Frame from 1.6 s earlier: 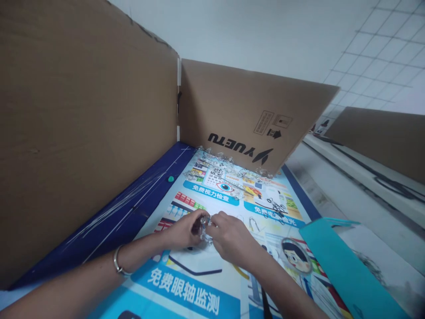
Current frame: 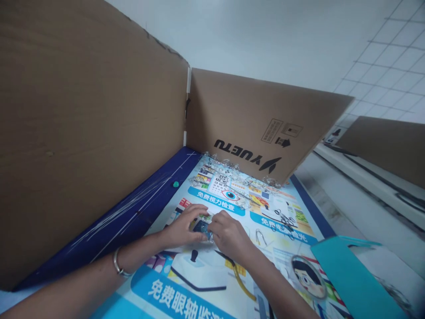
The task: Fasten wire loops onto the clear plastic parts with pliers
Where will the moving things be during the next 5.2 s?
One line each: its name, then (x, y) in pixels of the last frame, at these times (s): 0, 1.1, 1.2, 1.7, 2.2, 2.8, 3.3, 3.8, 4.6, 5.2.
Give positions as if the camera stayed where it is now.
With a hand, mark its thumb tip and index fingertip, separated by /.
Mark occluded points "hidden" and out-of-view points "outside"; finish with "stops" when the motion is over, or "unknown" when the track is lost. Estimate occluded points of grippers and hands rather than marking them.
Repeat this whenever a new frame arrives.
clear plastic part with thin wire: (208, 230) (206, 228) (206, 228) (204, 227) (205, 226) (205, 226) (205, 225) (201, 224) (204, 222) (206, 220)
left hand: (207, 239)/(210, 216) (202, 236)/(209, 219) (202, 236)/(209, 220) (201, 236)/(208, 216) (202, 237)/(208, 213) (200, 237)/(204, 221) (196, 229)/(206, 218) (197, 219)/(199, 221) (198, 221)/(203, 222) (197, 219)/(199, 221)
right hand: (214, 230)/(209, 234) (213, 223)/(205, 225) (212, 223)/(205, 223) (211, 221)/(205, 220) (211, 221)/(206, 216) (211, 226)/(205, 216) (210, 228)/(203, 218) (208, 230)/(200, 218) (210, 229)/(203, 218) (211, 227)/(210, 212)

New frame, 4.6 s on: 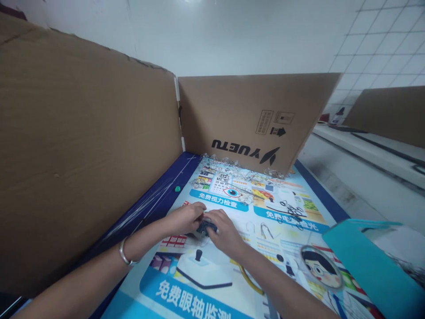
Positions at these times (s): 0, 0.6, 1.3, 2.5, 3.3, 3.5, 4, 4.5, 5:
right hand: (211, 228)/(201, 218) (212, 226)/(209, 211) (211, 226)/(208, 212) (211, 222)/(206, 211) (210, 224)/(203, 212) (209, 224)/(203, 213) (209, 225)/(203, 213) (210, 224)/(203, 213) (212, 224)/(207, 213)

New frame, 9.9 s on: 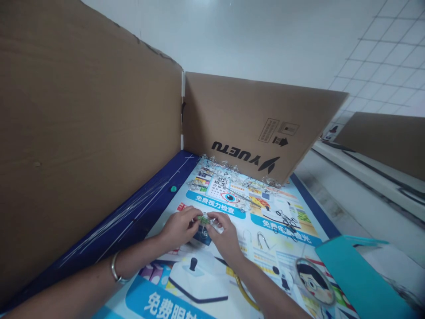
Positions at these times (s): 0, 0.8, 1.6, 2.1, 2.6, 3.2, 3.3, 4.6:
left hand: (196, 221)/(203, 217) (197, 223)/(203, 219) (198, 224)/(202, 219) (195, 214)/(198, 216) (185, 201)/(181, 209) (190, 226)/(191, 220) (189, 227)/(190, 223) (189, 230)/(190, 231)
right hand: (210, 225)/(207, 216) (218, 222)/(215, 214) (220, 221)/(216, 215) (222, 219)/(218, 213) (221, 219)/(217, 218) (222, 228)/(219, 226) (222, 230)/(219, 230) (219, 235)/(217, 236)

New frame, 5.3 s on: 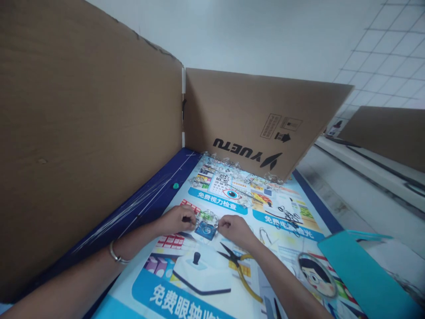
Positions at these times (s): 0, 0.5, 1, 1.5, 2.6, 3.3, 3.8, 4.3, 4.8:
clear plastic part with thin wire: (207, 220) (207, 218) (202, 213) stops
left hand: (194, 227)/(193, 228) (192, 223)/(193, 227) (190, 216)/(193, 218) (188, 216)/(192, 217) (189, 210)/(191, 207) (190, 215)/(192, 213) (189, 213)/(192, 213) (192, 212)/(192, 212) (187, 207)/(191, 204)
right hand: (221, 230)/(219, 231) (220, 228)/(217, 229) (216, 222)/(214, 224) (218, 222)/(216, 224) (222, 222)/(219, 218) (216, 222)/(213, 218) (214, 221)/(211, 217) (213, 220)/(210, 216) (225, 221)/(222, 222)

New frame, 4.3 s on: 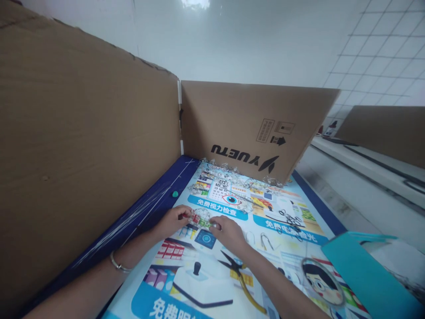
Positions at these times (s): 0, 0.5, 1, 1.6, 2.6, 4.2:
left hand: (191, 220)/(192, 220) (186, 215)/(190, 212) (178, 202)/(177, 199) (230, 313)/outside (249, 233)/(249, 235) (251, 234)/(252, 235)
right hand: (213, 228)/(210, 224) (225, 228)/(222, 229) (231, 307)/(236, 314) (279, 266)/(277, 272) (264, 235)/(264, 228) (265, 234)/(268, 229)

